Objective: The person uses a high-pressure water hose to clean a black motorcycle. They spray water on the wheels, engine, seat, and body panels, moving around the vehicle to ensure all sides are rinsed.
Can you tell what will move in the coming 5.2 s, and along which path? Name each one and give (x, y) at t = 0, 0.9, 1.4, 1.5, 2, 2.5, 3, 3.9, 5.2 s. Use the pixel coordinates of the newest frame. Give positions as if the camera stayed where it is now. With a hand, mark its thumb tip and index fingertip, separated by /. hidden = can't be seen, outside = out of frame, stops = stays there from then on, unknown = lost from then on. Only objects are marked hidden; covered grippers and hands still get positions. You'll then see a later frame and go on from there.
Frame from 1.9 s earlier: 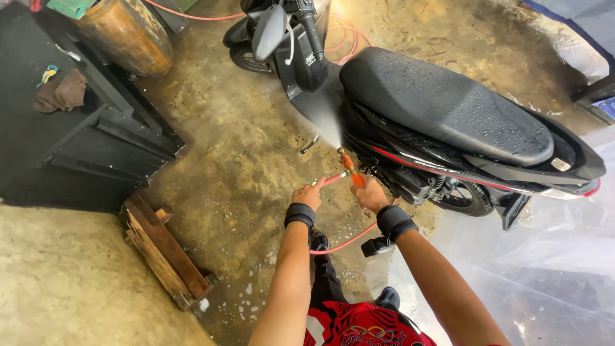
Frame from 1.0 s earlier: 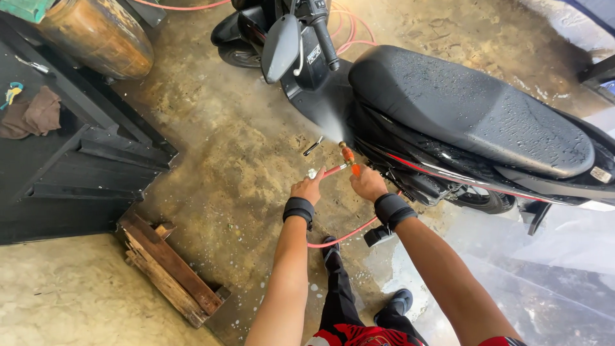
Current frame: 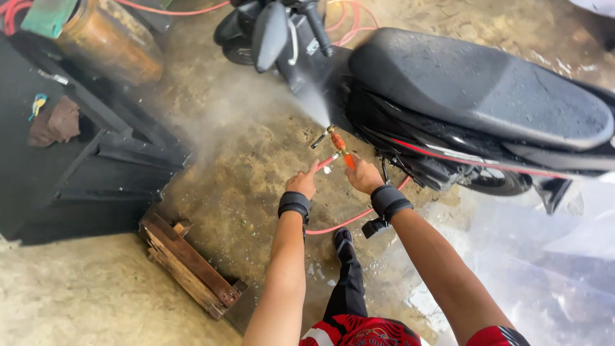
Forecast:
orange spray gun: (342, 150) (418, 259) (411, 270) (403, 269) (390, 275) (428, 288) (381, 256) (389, 253) (349, 236)
red water hose: (324, 163) (390, 260) (385, 270) (377, 269) (365, 274) (402, 279) (359, 249) (372, 242) (347, 223)
left hand: (310, 182)/(316, 159) (368, 271)/(384, 252) (363, 278)/(379, 261) (355, 277)/(371, 260) (340, 278)/(361, 267) (377, 276)/(398, 270) (336, 243)/(357, 240) (354, 232)/(372, 234) (332, 218)/(343, 216)
right hand: (346, 170)/(351, 153) (416, 286)/(427, 273) (409, 298)/(421, 285) (399, 297)/(410, 284) (382, 304)/(395, 294) (417, 314)/(430, 307) (366, 275)/(380, 273) (373, 266)/(385, 265) (339, 248)/(349, 246)

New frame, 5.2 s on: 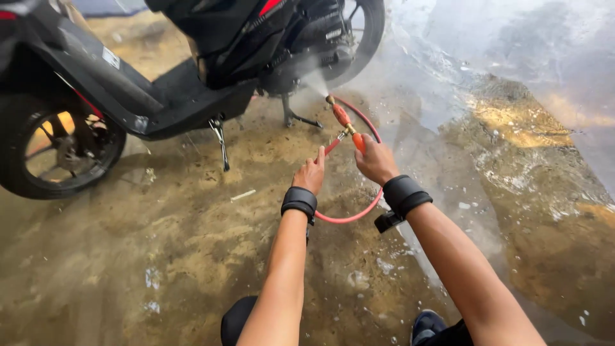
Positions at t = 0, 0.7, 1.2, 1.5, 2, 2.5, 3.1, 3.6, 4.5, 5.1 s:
orange spray gun: (346, 123) (290, 134) (311, 137) (317, 141) (312, 141) (324, 123) (358, 116) (336, 98) (339, 107) (327, 111)
red water hose: (331, 147) (278, 154) (298, 155) (304, 160) (301, 160) (309, 144) (338, 137) (319, 126) (322, 130) (313, 136)
left hand: (314, 168)/(319, 146) (263, 174)/(267, 153) (284, 172)/(287, 153) (290, 177)/(293, 158) (287, 181)/(289, 161) (292, 160)/(297, 142) (321, 152)/(326, 134) (302, 148)/(306, 126) (305, 151)/(310, 130) (301, 166)/(303, 136)
right hand: (357, 150)/(361, 136) (297, 155)/(302, 148) (318, 155)/(323, 149) (324, 159)/(331, 156) (319, 161)/(325, 154) (331, 150)/(338, 135) (363, 143)/(370, 129) (342, 132)/(351, 113) (344, 133)/(353, 118) (334, 136)/(341, 121)

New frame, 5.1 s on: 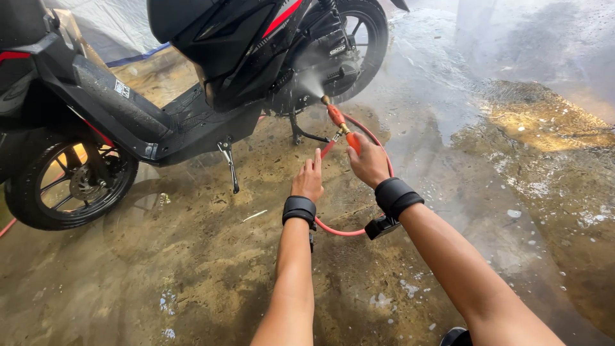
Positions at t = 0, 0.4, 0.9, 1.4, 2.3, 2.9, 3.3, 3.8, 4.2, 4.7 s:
orange spray gun: (340, 122) (311, 133) (326, 117) (318, 133) (359, 148) (387, 127) (411, 125) (423, 125) (406, 128) (394, 102)
red water hose: (327, 149) (302, 160) (312, 144) (309, 157) (341, 165) (366, 149) (387, 150) (396, 151) (386, 146) (374, 125)
left hand: (315, 181)/(316, 149) (294, 189)/(291, 158) (298, 169)/(301, 144) (300, 184)/(298, 155) (321, 186)/(330, 161) (343, 170)/(355, 149) (368, 172)/(378, 148) (376, 173)/(386, 148) (364, 165)/(374, 143) (357, 141)/(365, 123)
right hand: (349, 148)/(356, 132) (322, 159)/(326, 141) (334, 143)/(340, 128) (330, 154)/(334, 139) (366, 170)/(368, 175) (392, 150)/(394, 142) (418, 150)/(425, 139) (427, 152)/(435, 141) (410, 147)/(417, 140) (393, 124)/(403, 116)

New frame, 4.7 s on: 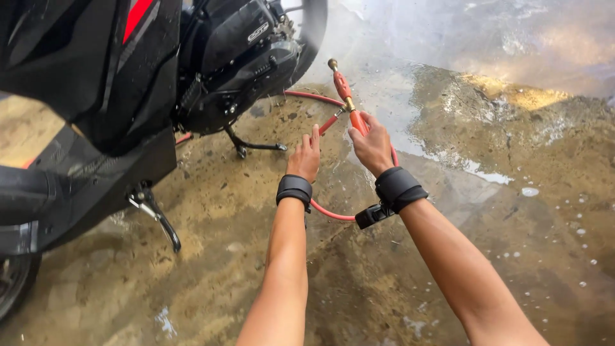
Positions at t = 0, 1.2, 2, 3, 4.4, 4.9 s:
orange spray gun: (346, 95) (246, 36) (293, 17) (317, 13) (301, 28) (264, 33)
red water hose: (327, 125) (236, 57) (271, 29) (295, 36) (282, 58) (252, 65)
left hand: (310, 151)/(313, 125) (219, 89)/(216, 56) (247, 60)/(251, 26) (270, 64)/(278, 32) (261, 87)/(265, 56) (237, 101)/(236, 67)
right hand: (351, 127)/(362, 111) (250, 66)/(271, 45) (293, 35)/(308, 15) (322, 41)/(335, 25) (308, 59)/(319, 41) (278, 68)/(287, 47)

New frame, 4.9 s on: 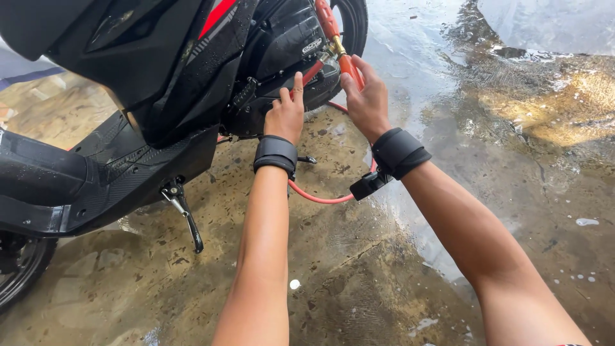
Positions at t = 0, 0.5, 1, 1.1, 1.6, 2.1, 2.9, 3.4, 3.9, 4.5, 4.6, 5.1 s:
orange spray gun: (335, 38) (360, 69) (361, 95) (364, 86) (366, 71) outside outside outside outside outside (429, 3) outside
red water hose: (311, 72) (336, 95) (340, 116) (341, 110) (341, 108) outside outside outside outside (467, 29) (456, 35) (441, 30)
black motorcycle rear wheel: (333, 34) (333, 34) (333, 34) (333, 34) (333, 34) (333, 34) (333, 34) (333, 34) (333, 34) (333, 34) (333, 34) (314, 22)
left hand: (289, 106)/(296, 72) (310, 118)/(322, 91) (316, 136)/(327, 113) (318, 132)/(328, 108) (319, 136)/(329, 106) (304, 61)/outside outside outside outside (423, 35)/(407, 39) (400, 38)/(384, 31) (340, 13)/(338, 1)
right hand: (344, 73)/(355, 54) (369, 94)/(374, 84) (371, 110)/(371, 107) (373, 106)/(375, 99) (373, 98)/(380, 88) outside outside outside outside outside outside/(440, 4) outside

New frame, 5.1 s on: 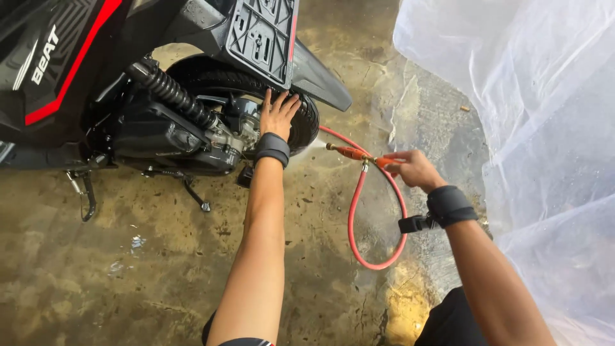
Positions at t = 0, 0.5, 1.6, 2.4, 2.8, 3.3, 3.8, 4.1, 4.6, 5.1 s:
orange spray gun: (361, 156) (364, 158) (360, 163) (359, 167) (338, 179) (313, 181) (303, 185) (302, 167) (240, 140) (0, 113)
red water hose: (353, 207) (355, 207) (355, 214) (353, 219) (339, 229) (316, 233) (305, 224) (299, 205) (244, 209) (104, 244)
left hand: (289, 113)/(300, 97) (252, 103)/(264, 80) (290, 135)/(303, 112) (215, 121)/(210, 96) (274, 187)/(270, 165) (313, 219)/(312, 227) (304, 236)/(304, 239) (298, 218)/(296, 222) (237, 235)/(239, 242) (87, 297)/(106, 296)
right hand: (388, 166)/(383, 160) (387, 171)/(384, 161) (385, 176)/(382, 166) (382, 180)/(379, 169) (358, 192)/(355, 179) (329, 195)/(330, 181) (316, 199)/(320, 186) (315, 188)/(319, 172) (261, 161)/(274, 142) (30, 154)/(81, 125)

